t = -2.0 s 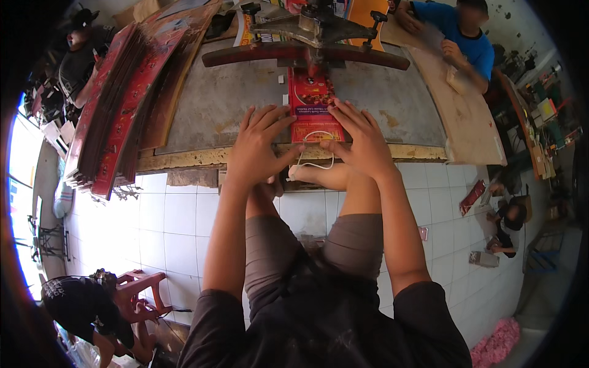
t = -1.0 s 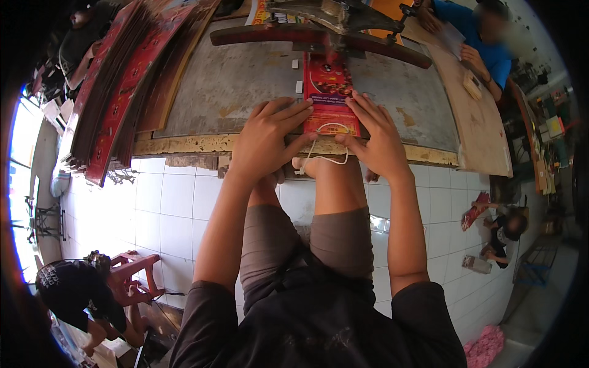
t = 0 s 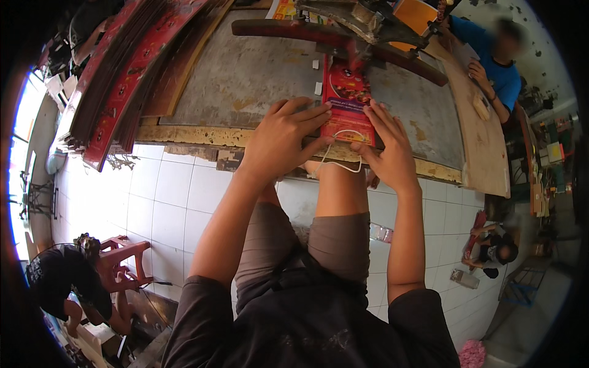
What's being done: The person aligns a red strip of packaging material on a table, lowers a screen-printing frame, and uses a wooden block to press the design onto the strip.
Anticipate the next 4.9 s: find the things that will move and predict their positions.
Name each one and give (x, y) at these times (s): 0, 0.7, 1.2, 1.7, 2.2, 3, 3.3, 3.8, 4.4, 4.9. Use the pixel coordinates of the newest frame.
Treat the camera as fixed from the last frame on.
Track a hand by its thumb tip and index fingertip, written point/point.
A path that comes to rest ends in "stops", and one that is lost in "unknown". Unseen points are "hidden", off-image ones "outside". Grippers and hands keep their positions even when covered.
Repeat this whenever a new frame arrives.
red printed packaging strip with string loop: (349, 96) (349, 95) (348, 96) (349, 96) (349, 97) (349, 97) (346, 97) (346, 97) (344, 86) (333, 114)
wooden block: (481, 108) (481, 108) (481, 108) (481, 108) (481, 108) (481, 108) (480, 103) (476, 107) (381, 144) (348, 89)
left hand: (330, 141)/(328, 113) (330, 141)/(329, 113) (325, 141)/(326, 113) (324, 140)/(325, 111) (323, 141)/(325, 112) (353, 184)/(352, 138) (348, 185)/(352, 141) (352, 183)/(360, 139) stops
right hand: (350, 146)/(368, 108) (350, 147)/(368, 108) (348, 147)/(368, 108) (346, 147)/(368, 108) (346, 147)/(367, 109) (470, 116)/(482, 106) (468, 110)/(478, 102) (473, 117)/(474, 107) (382, 179)/(385, 154) (347, 108)/(346, 91)

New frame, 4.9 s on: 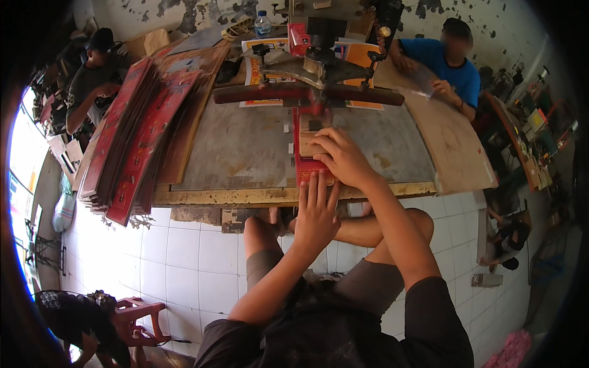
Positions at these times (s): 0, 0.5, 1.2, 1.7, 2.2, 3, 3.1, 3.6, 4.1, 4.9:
red printed packaging strip with string loop: (308, 166) (309, 165) (312, 164) (315, 162) (314, 163) (313, 161) (313, 162) (315, 154) stops
wooden block: (312, 144) (312, 139) (308, 139) (314, 141) (315, 141) (312, 140) (312, 140) (313, 144) (432, 143) (441, 114)
left hand: (336, 216)/(334, 180) (339, 215)/(337, 184) (338, 213)/(338, 185) (334, 214)/(333, 184) (333, 214)/(331, 184) (337, 214)/(337, 184) (337, 214)/(337, 183) (332, 221)/(335, 190) (225, 218)/(202, 199) (225, 202)/(199, 199)
right hand: (318, 158)/(314, 144) (321, 157)/(319, 145) (322, 155)/(321, 144) (339, 148)/(335, 135) (336, 148)/(333, 134) (324, 154)/(326, 137) (325, 153)/(326, 137) (326, 162)/(328, 145) (434, 154)/(439, 147) (443, 130)/(447, 121)

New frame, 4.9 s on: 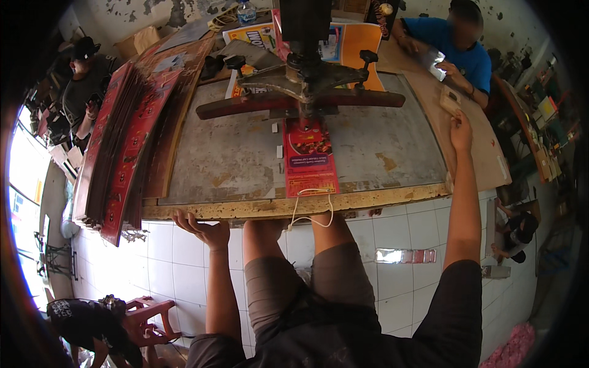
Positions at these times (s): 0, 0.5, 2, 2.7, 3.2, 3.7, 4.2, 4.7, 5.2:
right hand: (453, 118)/(457, 108) (451, 118)/(454, 110) (451, 119)/(454, 109) (451, 118)/(455, 109) (451, 119)/(452, 114) (450, 119)/(451, 115) (450, 119)/(450, 116) (442, 125)/(440, 123) (319, 197)/(317, 170)

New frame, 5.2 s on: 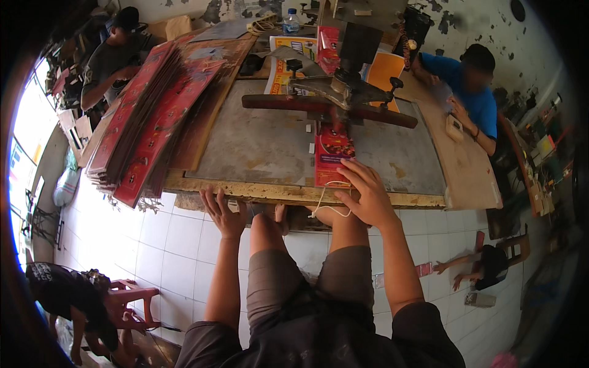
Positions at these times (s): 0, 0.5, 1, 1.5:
red printed packaging strip with string loop: (335, 148) (333, 146) (352, 151) (420, 194)
right hand: (339, 193)/(341, 170) (339, 190)/(342, 168) (377, 191)/(375, 179) (481, 270)/(484, 254)

